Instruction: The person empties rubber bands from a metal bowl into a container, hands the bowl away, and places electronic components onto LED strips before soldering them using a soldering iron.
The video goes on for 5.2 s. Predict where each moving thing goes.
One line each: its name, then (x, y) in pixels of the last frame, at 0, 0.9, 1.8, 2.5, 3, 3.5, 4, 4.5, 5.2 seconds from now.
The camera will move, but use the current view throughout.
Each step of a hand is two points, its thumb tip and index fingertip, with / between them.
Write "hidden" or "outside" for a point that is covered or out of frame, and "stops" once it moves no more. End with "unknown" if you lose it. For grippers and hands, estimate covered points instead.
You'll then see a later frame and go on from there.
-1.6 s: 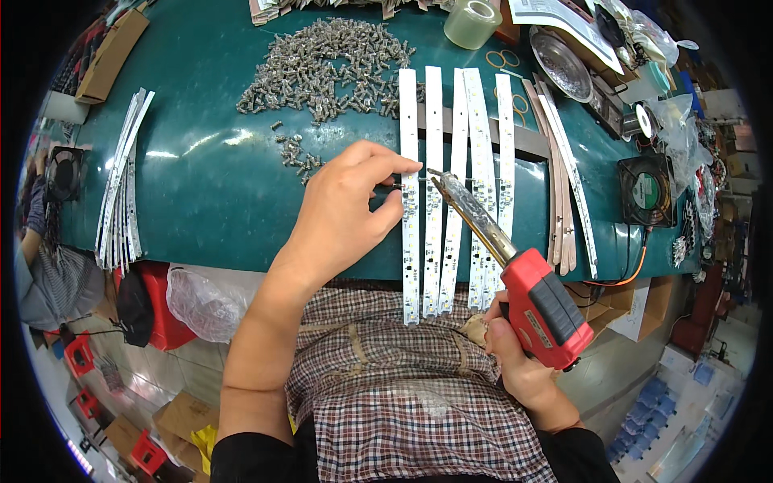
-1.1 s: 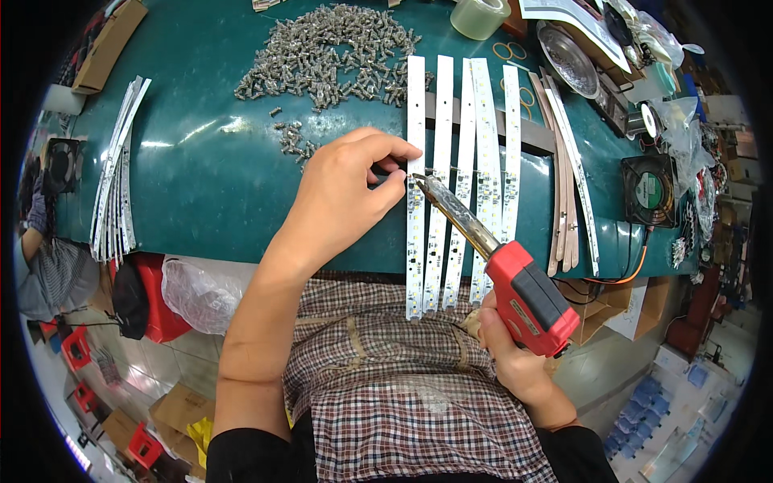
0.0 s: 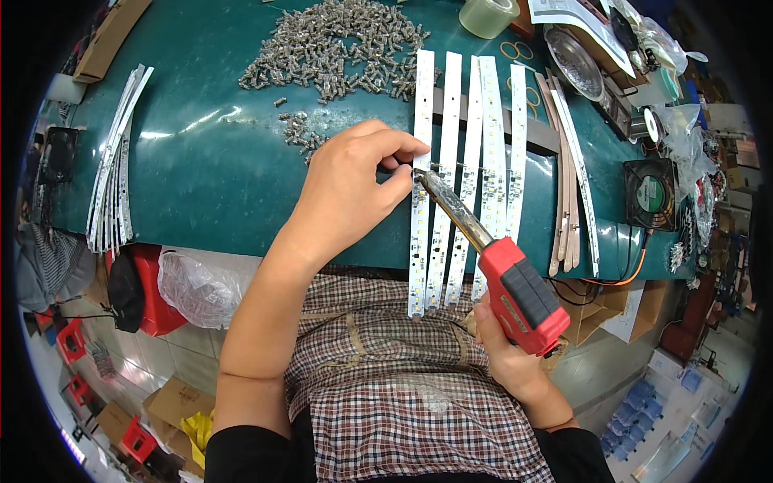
right hand: (471, 310)/(478, 294) (478, 310)/(483, 293) (474, 313)/(480, 290) (472, 310)/(479, 297) (477, 313)/(482, 297) (495, 310)/(504, 300) (540, 287)/(548, 275) (555, 280)/(563, 268) (599, 240)/(616, 232)

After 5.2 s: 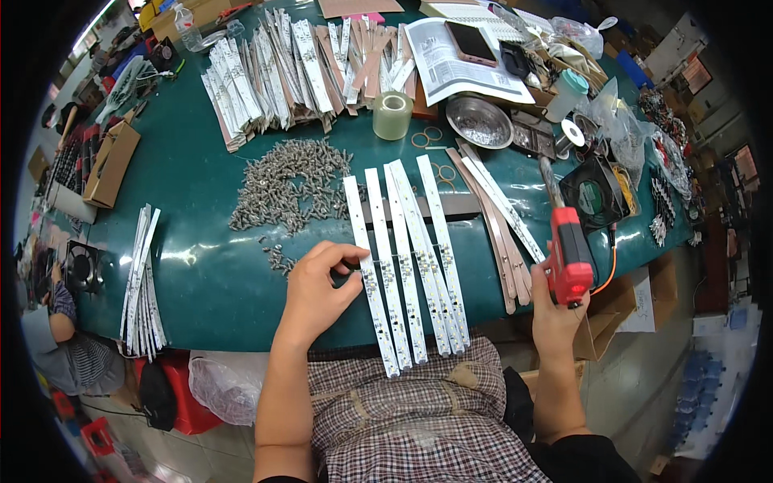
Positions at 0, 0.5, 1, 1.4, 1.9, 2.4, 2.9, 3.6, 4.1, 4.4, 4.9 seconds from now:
left hand: (358, 275)/(365, 253) (379, 282)/(375, 251) (378, 287)/(372, 246) (379, 285)/(373, 245) (386, 285)/(380, 245) (387, 284)/(379, 244) (363, 283)/(355, 252) (257, 262)/(253, 264) (292, 240)/(281, 241) (280, 231)/(271, 231) (386, 294)/(388, 288)
right hand: (535, 270)/(551, 255) (532, 235)/(546, 209) (531, 228)/(541, 204) (537, 230)/(544, 206) (572, 228)/(583, 227) (646, 248)/(651, 247) (600, 265)/(605, 253) (543, 306)/(572, 261) (538, 308)/(565, 266) (518, 303)/(545, 265) (436, 315)/(461, 274)

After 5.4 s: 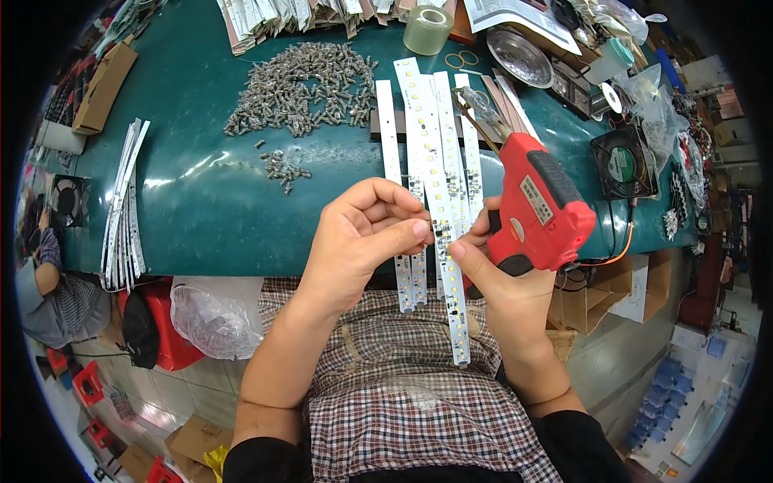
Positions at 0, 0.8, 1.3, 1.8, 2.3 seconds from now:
left hand: (422, 222)/(414, 203) (425, 226)/(415, 202) (424, 227)/(424, 205) (367, 189)/(366, 176) (422, 183)/(418, 164)
right hand: (456, 245)/(484, 201) (452, 253)/(479, 208) (449, 259)/(478, 215) (497, 256)/(534, 218) (529, 251)/(566, 220)

